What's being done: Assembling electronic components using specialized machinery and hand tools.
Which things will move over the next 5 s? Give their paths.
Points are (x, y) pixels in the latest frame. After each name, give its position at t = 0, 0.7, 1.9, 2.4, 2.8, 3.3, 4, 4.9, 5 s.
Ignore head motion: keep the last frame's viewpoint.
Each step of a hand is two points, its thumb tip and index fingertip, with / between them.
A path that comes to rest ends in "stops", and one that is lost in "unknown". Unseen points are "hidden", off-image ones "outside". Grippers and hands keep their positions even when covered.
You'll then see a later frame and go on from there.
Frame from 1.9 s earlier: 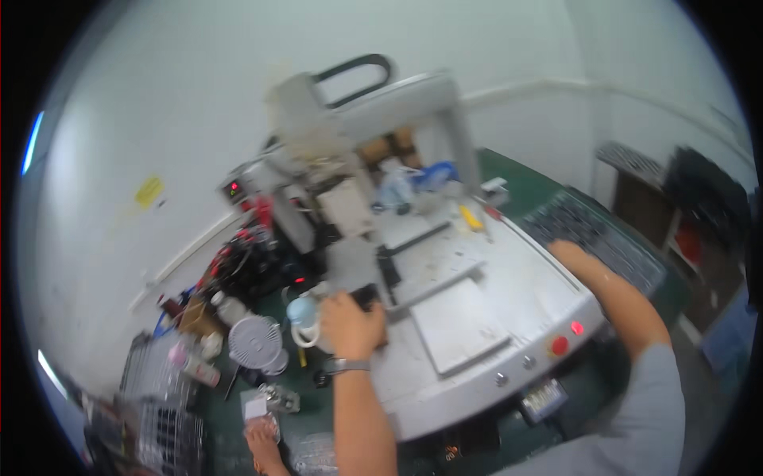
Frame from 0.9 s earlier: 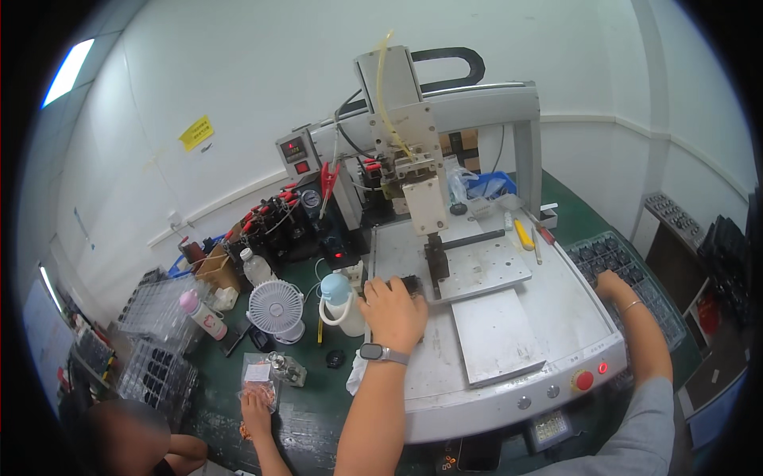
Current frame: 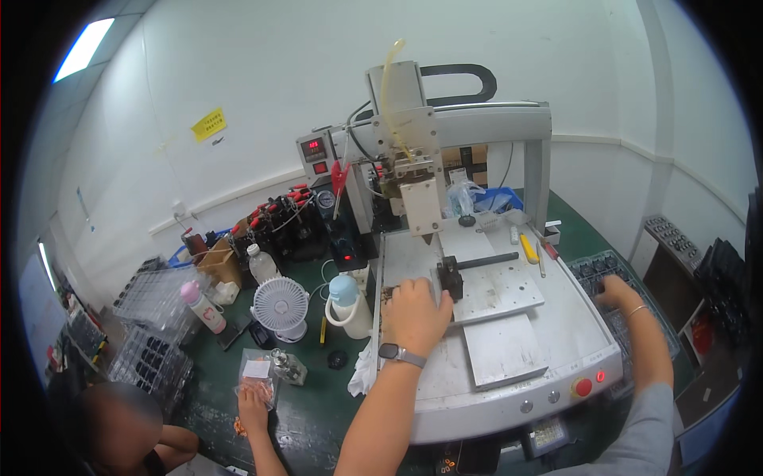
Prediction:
round black plastic component: (447, 267) (454, 277) (440, 265) (451, 267) (453, 266) (421, 263) (413, 251) stops
round black plastic component: (593, 286) (481, 251) hidden hidden hidden (450, 280) stops
left hand: (441, 296)/(424, 288) (465, 285)/(450, 298) (449, 278)/(436, 287) (456, 275)/(446, 293) (458, 273)/(445, 292) (421, 266)/(418, 275) (412, 258)/(408, 265) stops
right hand: (597, 302)/(601, 293) (478, 270)/(461, 215) (452, 280)/(460, 275) (517, 299)/(512, 291) (544, 438)/(528, 404) (538, 444)/(523, 410) (524, 440)/(521, 411) stops

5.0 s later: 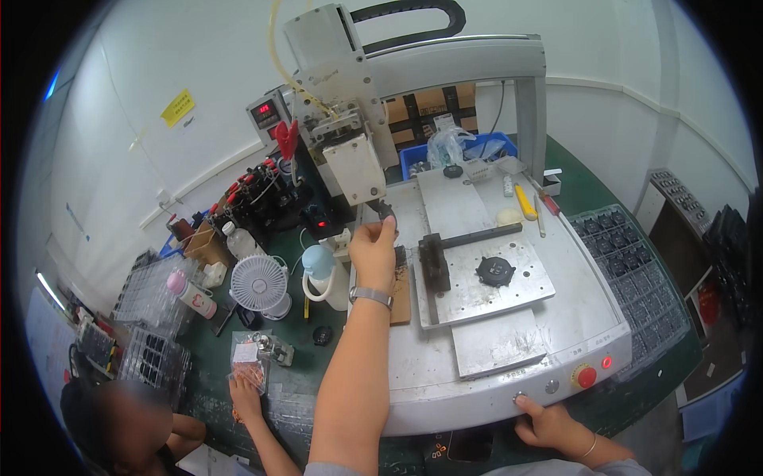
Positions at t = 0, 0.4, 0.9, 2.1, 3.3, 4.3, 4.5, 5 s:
round black plastic component: (386, 213) (387, 215) (387, 216) (387, 281) (411, 466) (301, 444) (296, 450) (296, 457)
left hand: (388, 217)/(388, 226) (390, 219)/(389, 227) (391, 220)/(388, 228) (391, 295)/(377, 303) (414, 466)/(383, 467) (343, 450)/(318, 441) (346, 450)/(319, 439) (450, 337)/(430, 309)
right hand: (521, 419)/(516, 401) (521, 419)/(517, 401) (522, 420)/(518, 400) (519, 417)/(517, 395) (519, 418)/(517, 389) (427, 246)/(427, 244) (417, 258)/(424, 250) (513, 428)/(511, 384)

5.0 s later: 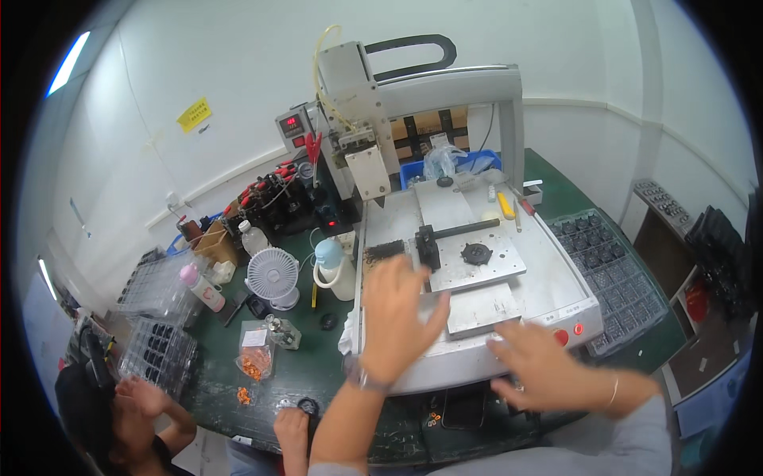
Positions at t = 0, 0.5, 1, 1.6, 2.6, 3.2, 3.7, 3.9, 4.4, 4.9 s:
cardboard piece with black residue: (384, 256) (394, 257) (391, 254) (392, 245) (393, 239) (392, 238) (391, 236) (392, 235) (388, 232) (375, 242)
left hand: (441, 299)/(425, 275) (404, 264)/(373, 249) (406, 270)/(371, 251) (410, 259)/(379, 249) (411, 252)/(380, 248) unknown
right hand: (500, 387)/(495, 343) (492, 390)/(504, 361) unknown

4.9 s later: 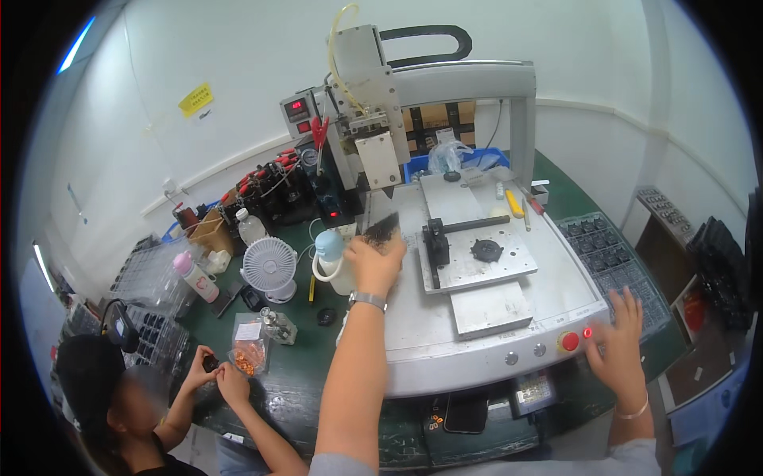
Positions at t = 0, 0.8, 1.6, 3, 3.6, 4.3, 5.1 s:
round black plastic component: (433, 230) (433, 230) (433, 230) (431, 223) (437, 215) (442, 209) (437, 214)
round black plastic component: (486, 250) (469, 226) (470, 228) (458, 252) (468, 247) (470, 233) (468, 244)
cardboard piece with black residue: (381, 236) (392, 250) (385, 258) stops
left hand: (399, 245)/(363, 240) (410, 258)/(396, 246) (414, 259)/(405, 251) (443, 242)/(432, 237) (447, 228)/(445, 237) (442, 217)/(438, 228) (442, 222)/(436, 229)
right hand: (596, 342)/(594, 319) (467, 234)/(466, 227) (467, 232)/(466, 225) (456, 263)/(452, 246) (471, 260)/(454, 240) (474, 245)/(462, 234) (467, 259)/(456, 238)

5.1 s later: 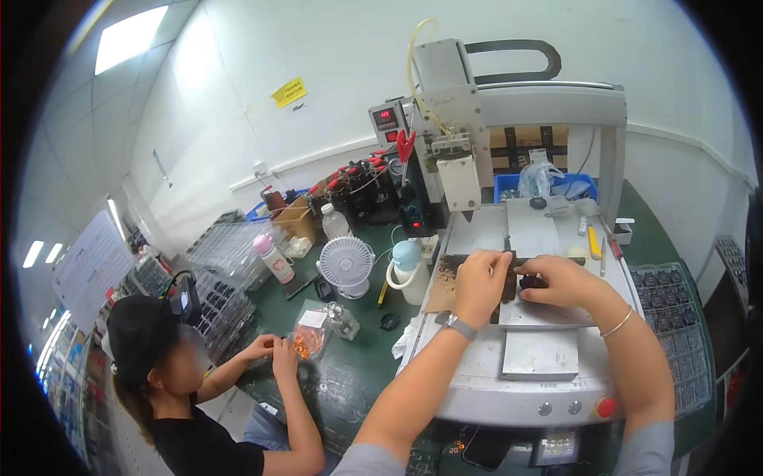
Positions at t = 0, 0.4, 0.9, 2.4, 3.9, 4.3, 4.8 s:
round black plastic component: (533, 282) (527, 277) (540, 270) (502, 262) stops
cardboard piece with black residue: (446, 283) (446, 283) (446, 283) (464, 260) (485, 256) (471, 256) (473, 256)
left hand: (509, 256)/(502, 262) (507, 261)/(501, 267) (512, 264)/(508, 254) (480, 285)/(446, 259) (491, 270)/(474, 265) (488, 280)/(463, 260) (491, 282)/(465, 262)
right hand: (527, 298)/(522, 274) (532, 293)/(522, 271) (546, 274)/(537, 252) (525, 439)/(556, 392) (530, 436)/(573, 395) (527, 430)/(566, 387) (524, 430)/(564, 388)

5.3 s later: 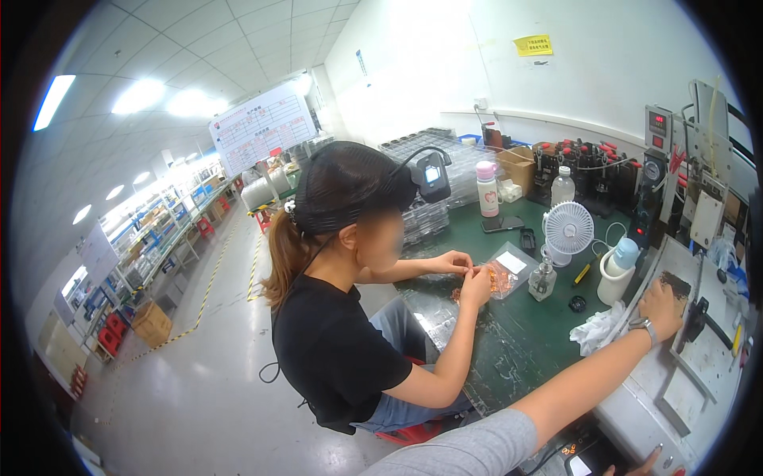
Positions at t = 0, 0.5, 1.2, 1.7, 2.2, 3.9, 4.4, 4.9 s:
cardboard piece with black residue: (672, 288) (672, 287) (675, 288) (676, 290) (677, 293) (648, 300) stops
left hand: (673, 321)/(665, 289) (673, 321)/(665, 289) (669, 322)/(663, 293) (671, 320)/(663, 290) (667, 321)/(656, 290) (675, 311)/(676, 288) stops
right hand: (614, 466)/(662, 448) (615, 466)/(663, 447) (614, 466)/(660, 447) (612, 467)/(659, 449) (595, 474)/(644, 457) unknown

